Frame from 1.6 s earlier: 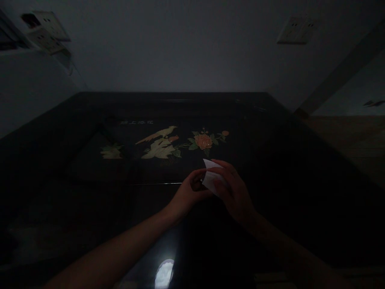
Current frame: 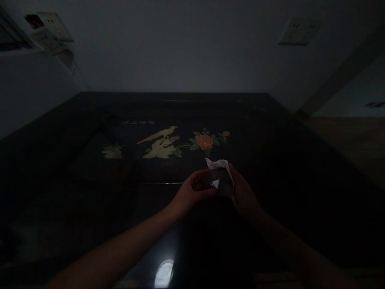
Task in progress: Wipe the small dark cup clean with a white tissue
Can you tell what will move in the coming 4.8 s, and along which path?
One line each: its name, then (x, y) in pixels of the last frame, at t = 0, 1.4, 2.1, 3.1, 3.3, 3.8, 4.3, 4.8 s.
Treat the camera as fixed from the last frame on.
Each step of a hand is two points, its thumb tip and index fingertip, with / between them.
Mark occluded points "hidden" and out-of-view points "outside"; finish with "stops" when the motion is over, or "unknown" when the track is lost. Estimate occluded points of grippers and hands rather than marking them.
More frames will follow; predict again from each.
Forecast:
small dark cup: (214, 181) (209, 180) (203, 182) (213, 182) (205, 181) (210, 182) (202, 181) (211, 180)
white tissue: (223, 170) (222, 175) (215, 178) (224, 172) (219, 178) (221, 173) (216, 177) (223, 172)
right hand: (228, 164)/(214, 167) (224, 172)/(213, 167) (214, 183)/(209, 173) (226, 166)/(214, 166) (217, 177)/(212, 164) (224, 169)/(213, 163) (211, 187)/(210, 164) (225, 167)/(214, 161)

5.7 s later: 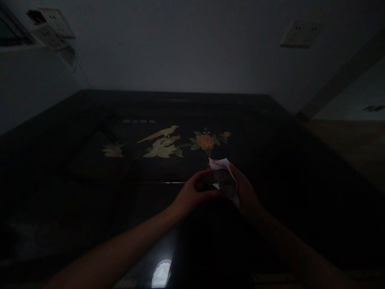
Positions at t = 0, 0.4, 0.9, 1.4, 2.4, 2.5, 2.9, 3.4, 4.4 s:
small dark cup: (217, 183) (206, 182) (218, 183) (204, 183) (219, 184) (220, 184) (220, 182) (220, 181) (213, 179)
white tissue: (226, 172) (218, 181) (226, 172) (216, 182) (228, 175) (227, 175) (227, 180) (228, 178) (228, 177)
left hand: (220, 194)/(214, 172) (221, 197)/(214, 173) (220, 196)/(215, 174) (218, 196)/(212, 174) (218, 191)/(215, 170) (217, 188)/(214, 169) (213, 182)/(211, 169) (209, 181)/(205, 170) (216, 188)/(208, 166)
right hand: (228, 163)/(214, 164) (217, 182)/(210, 171) (228, 163)/(214, 164) (218, 186)/(208, 173) (229, 167)/(213, 170) (230, 167)/(213, 171) (228, 166)/(214, 170) (233, 164)/(218, 167) (231, 164)/(218, 161)

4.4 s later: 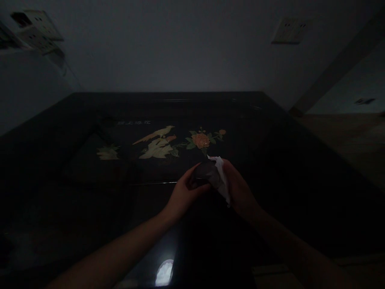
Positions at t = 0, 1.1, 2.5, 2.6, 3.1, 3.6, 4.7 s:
white tissue: (222, 174) (222, 172) (222, 171) (224, 170) (214, 179) (220, 174) (223, 170)
left hand: (211, 186)/(203, 164) (212, 188)/(212, 169) stops
right hand: (224, 162)/(212, 159) (225, 164)/(212, 162) (225, 162)/(211, 163) (228, 159)/(211, 164) (217, 177)/(208, 164) (221, 165)/(209, 164) (223, 160)/(209, 164)

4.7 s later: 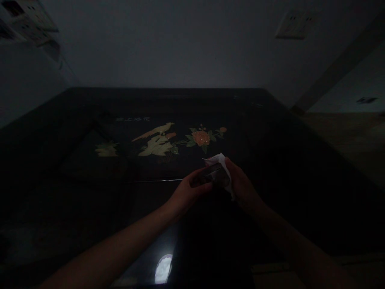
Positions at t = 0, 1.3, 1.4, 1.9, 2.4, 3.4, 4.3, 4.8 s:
small dark cup: (212, 176) (214, 177) (213, 176) (200, 180) (213, 176) (212, 177) (211, 178) (200, 179)
white tissue: (224, 168) (224, 167) (224, 169) (211, 177) (223, 167) (222, 168) (223, 169) (213, 177)
right hand: (224, 158)/(210, 161) (225, 157)/(210, 162) (226, 158)/(212, 161) (214, 175)/(205, 164) (224, 158)/(210, 164) (226, 158)/(212, 162) (225, 158)/(213, 161) (215, 178)/(206, 166)

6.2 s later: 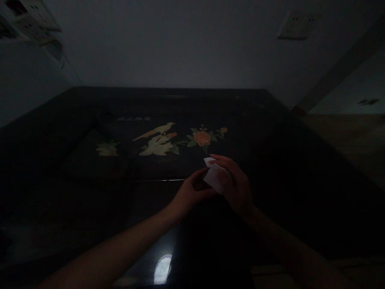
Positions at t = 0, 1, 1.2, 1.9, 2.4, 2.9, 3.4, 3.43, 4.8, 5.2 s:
small dark cup: (203, 181) (201, 181) (206, 180) (201, 181) (214, 180) (216, 179) (207, 173) (207, 175) (198, 171) (191, 168)
white tissue: (215, 176) (213, 178) (218, 174) (212, 178) (225, 169) (226, 166) (231, 167) (232, 167) (210, 168) (212, 173)
left hand: (218, 191)/(212, 170) (217, 193)/(212, 171) (217, 189)/(211, 169) (217, 194)/(210, 170) (220, 195)/(214, 170) (217, 192)/(213, 165) (196, 168)/(204, 165) (196, 168)/(204, 165) (187, 161)/(203, 161) (181, 159)/(198, 159)
right hand: (219, 170)/(209, 162) (215, 177)/(207, 167) (222, 164)/(211, 161) (214, 177)/(205, 167) (226, 157)/(211, 157) (231, 154)/(214, 157) (236, 151)/(222, 151) (237, 151)/(222, 152) (204, 192)/(204, 157) (219, 180)/(205, 163)

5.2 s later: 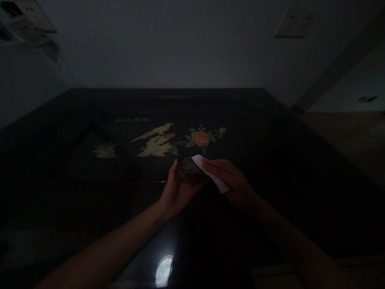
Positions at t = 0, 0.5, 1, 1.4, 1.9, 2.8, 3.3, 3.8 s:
small dark cup: (189, 169) (189, 166) (192, 177) (187, 173) (186, 173) (186, 172) (187, 173) (195, 180)
white tissue: (210, 173) (201, 186) (204, 176) (205, 182) (197, 190) (208, 177) (205, 184) (206, 178)
left hand: (180, 160)/(196, 160) (183, 160)/(202, 164) (187, 163)/(203, 164) (180, 161)/(196, 163) (187, 163)/(206, 168) (179, 162)/(193, 161) (179, 161)/(194, 163) (190, 165)/(204, 168)
right hand: (217, 181)/(202, 164) (208, 200)/(188, 184) (212, 188)/(195, 170) (214, 190)/(194, 177) (203, 204)/(182, 191) (215, 192)/(200, 172) (215, 201)/(195, 182) (212, 192)/(198, 171)

